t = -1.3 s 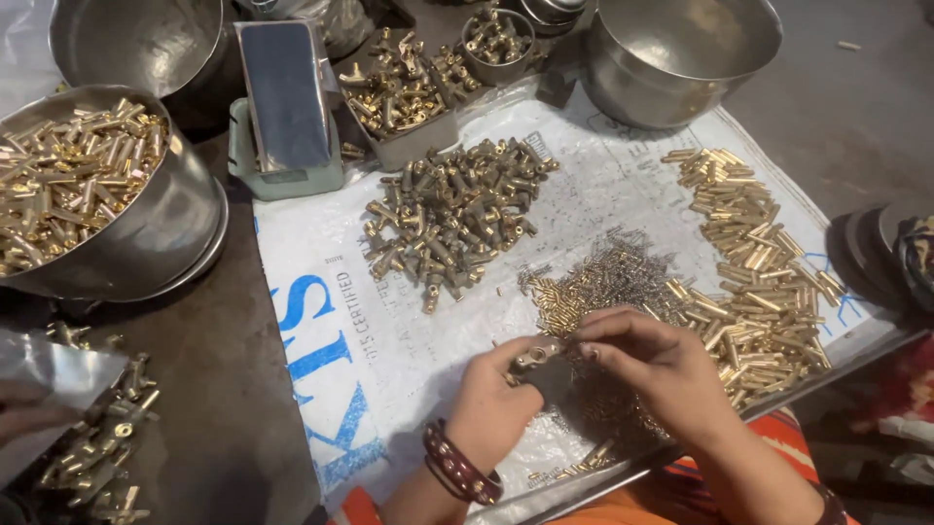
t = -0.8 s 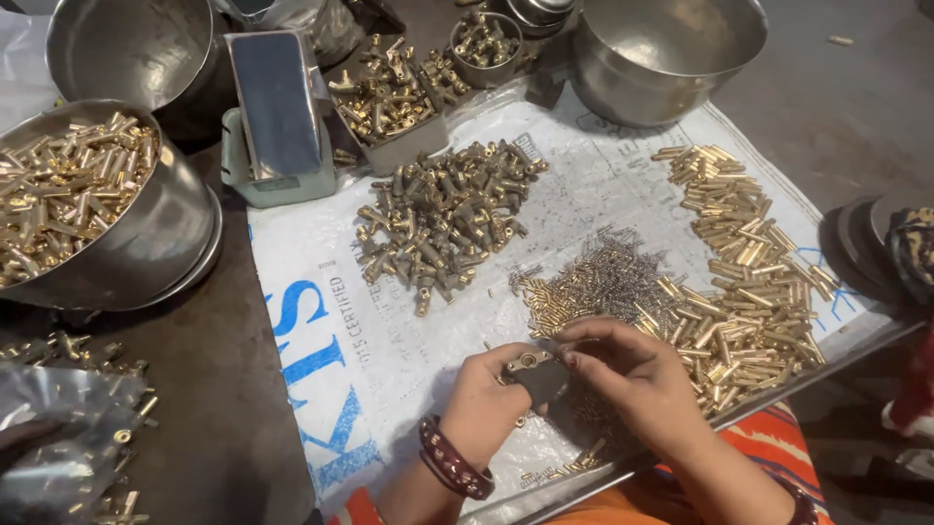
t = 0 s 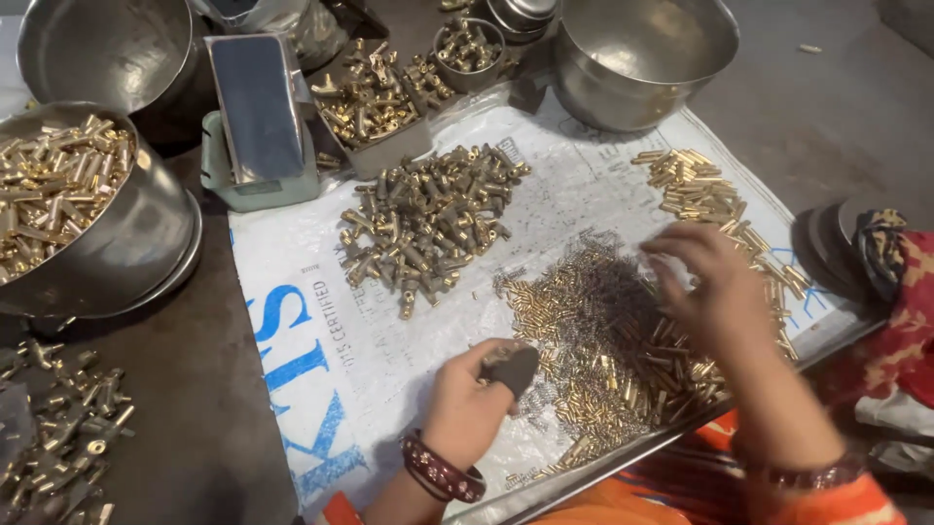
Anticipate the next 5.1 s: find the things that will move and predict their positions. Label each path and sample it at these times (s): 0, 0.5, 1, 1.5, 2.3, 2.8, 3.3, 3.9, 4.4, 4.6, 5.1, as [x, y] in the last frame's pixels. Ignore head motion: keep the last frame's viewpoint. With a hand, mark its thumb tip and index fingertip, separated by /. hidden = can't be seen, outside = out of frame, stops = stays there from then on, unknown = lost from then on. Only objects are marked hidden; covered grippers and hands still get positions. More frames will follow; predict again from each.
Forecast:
handful of brass fittings: [496, 360] [497, 362] [518, 378] [523, 383] [509, 418] [478, 384] [482, 389] [480, 394] [470, 383] [474, 389] [465, 374]
small brass tube: hidden [669, 261] [535, 363] [541, 372] hidden hidden hidden hidden hidden hidden hidden
left hand: [520, 382]/[531, 356] [519, 373]/[523, 351] [531, 391]/[531, 366] [540, 409]/[555, 387] [528, 379]/[545, 396] [463, 334]/[491, 351] [474, 338]/[496, 342] [477, 342]/[502, 349] [464, 337]/[490, 337] [465, 356]/[485, 331] [463, 349]/[474, 318]
right hand: [641, 279]/[643, 263] [660, 282]/[665, 276] [552, 355]/[536, 349] [555, 377]/[540, 371] [488, 314]/[475, 298] [514, 365]/[507, 347] [503, 357]/[503, 345] [490, 246]/[494, 224] [523, 328]/[521, 311] [516, 343]/[517, 326] [520, 338]/[520, 322]

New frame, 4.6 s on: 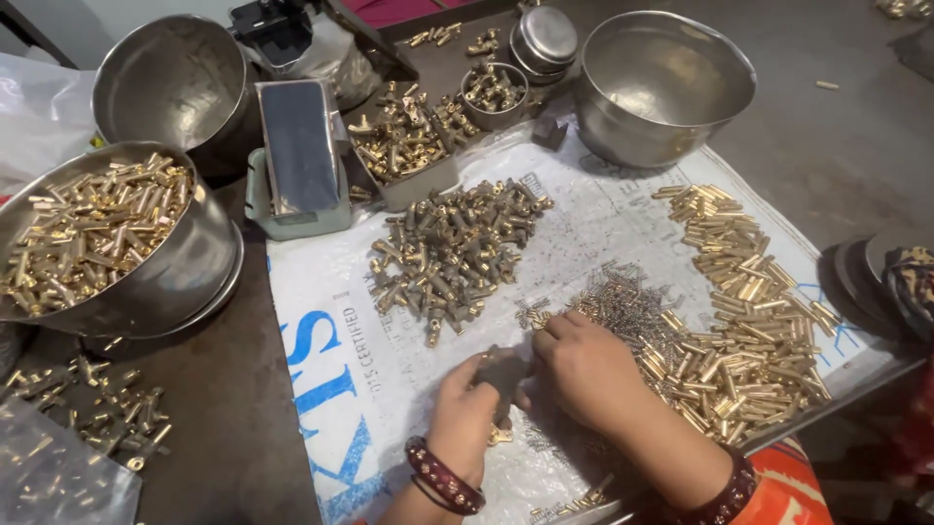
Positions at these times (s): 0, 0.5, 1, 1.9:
handful of brass fittings: [501, 414] [491, 399] [506, 377] [520, 398]
left hand: [492, 381]/[511, 356] [490, 374]/[500, 343] [527, 393]/[526, 355] [534, 414]/[538, 368]
right hand: [542, 369]/[544, 352] [547, 365]/[547, 349] [567, 355]/[554, 331] [569, 412]/[541, 376]

